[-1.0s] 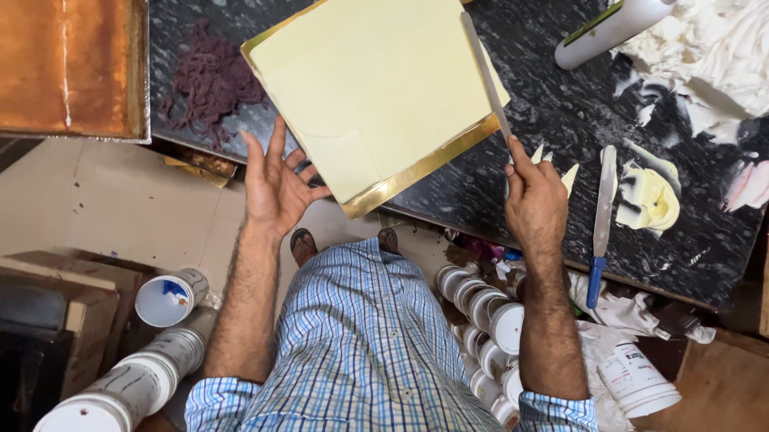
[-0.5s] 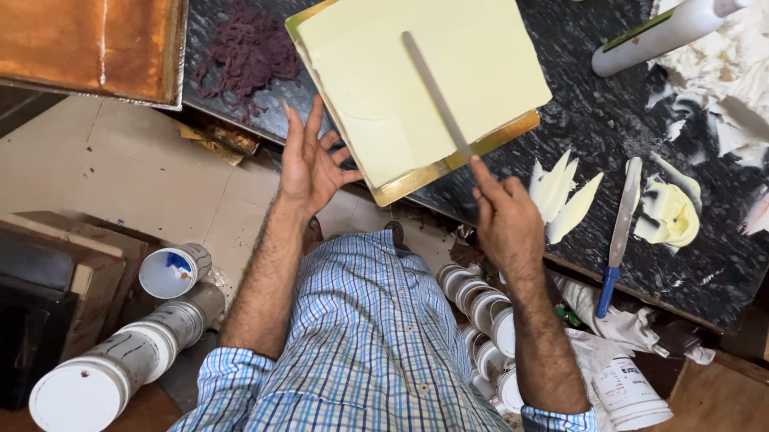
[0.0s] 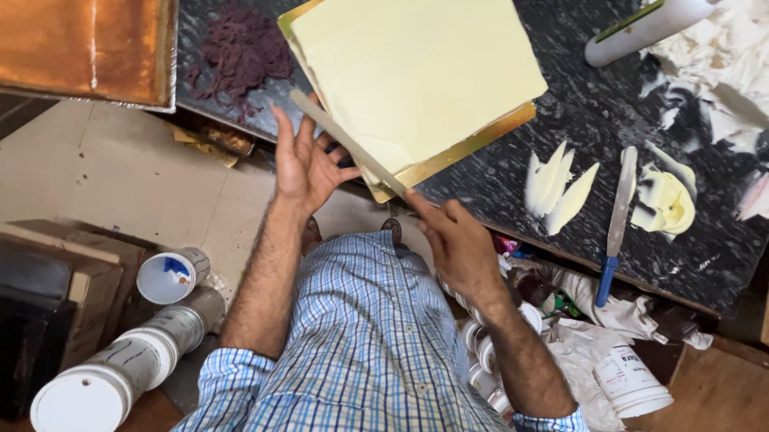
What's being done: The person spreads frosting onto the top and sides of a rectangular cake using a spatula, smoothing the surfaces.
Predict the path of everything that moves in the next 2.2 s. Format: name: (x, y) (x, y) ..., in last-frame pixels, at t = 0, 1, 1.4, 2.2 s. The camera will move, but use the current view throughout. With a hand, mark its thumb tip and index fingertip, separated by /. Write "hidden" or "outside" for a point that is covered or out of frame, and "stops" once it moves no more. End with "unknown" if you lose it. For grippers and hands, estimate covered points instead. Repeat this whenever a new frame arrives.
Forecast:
long metal frosting spatula: (359, 154) (421, 133) (372, 166) (533, 133)
left hand: (272, 113)/(317, 98) (276, 117)/(316, 100) (291, 132)/(328, 118) (272, 146)/(346, 137)
right hand: (427, 222)/(421, 189) (458, 210)/(457, 181) (432, 234)/(426, 204) (536, 205)/(546, 175)

